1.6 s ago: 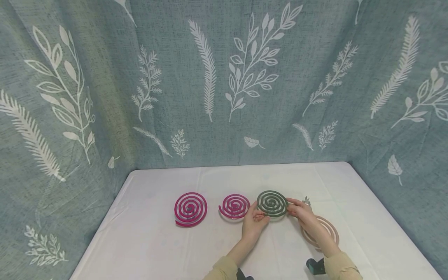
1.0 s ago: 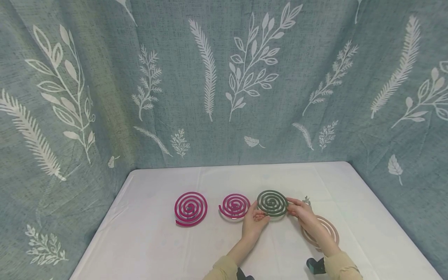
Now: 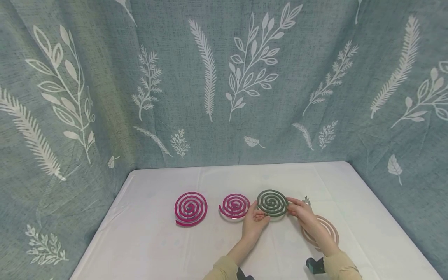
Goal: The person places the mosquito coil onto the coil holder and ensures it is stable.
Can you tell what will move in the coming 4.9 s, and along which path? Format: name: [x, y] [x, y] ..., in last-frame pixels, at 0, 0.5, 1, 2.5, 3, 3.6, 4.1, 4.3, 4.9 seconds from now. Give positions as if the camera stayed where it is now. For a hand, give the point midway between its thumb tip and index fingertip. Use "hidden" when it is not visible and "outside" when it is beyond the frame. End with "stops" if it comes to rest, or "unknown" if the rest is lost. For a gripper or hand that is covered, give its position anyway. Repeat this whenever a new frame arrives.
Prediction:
left hand: [253, 207] [253, 208] [252, 209] [254, 217] [264, 213] [279, 220] [288, 226] [290, 227] [291, 228]
right hand: [277, 201] [277, 201] [276, 202] [278, 203] [290, 201] [313, 212] [322, 218] [322, 220] [321, 222]

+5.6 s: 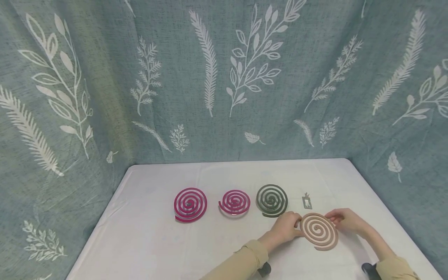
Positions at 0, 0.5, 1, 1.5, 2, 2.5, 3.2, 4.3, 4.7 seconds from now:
tan mosquito coil: [318, 230] [319, 230] [318, 229] [316, 226] [316, 217] [315, 208] [314, 194] [309, 189] [309, 188]
left hand: [293, 224] [293, 224] [293, 223] [291, 216] [289, 206] [288, 198] [284, 185] [288, 189] [288, 189]
right hand: [320, 219] [319, 218] [317, 218] [315, 215] [315, 208] [318, 203] [317, 196] [314, 193] [312, 193]

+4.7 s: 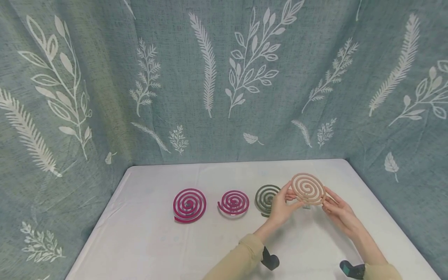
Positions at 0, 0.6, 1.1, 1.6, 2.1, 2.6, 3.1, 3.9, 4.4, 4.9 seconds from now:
tan mosquito coil: [307, 188] [307, 188] [308, 191] [308, 193] [307, 193] [306, 194] stops

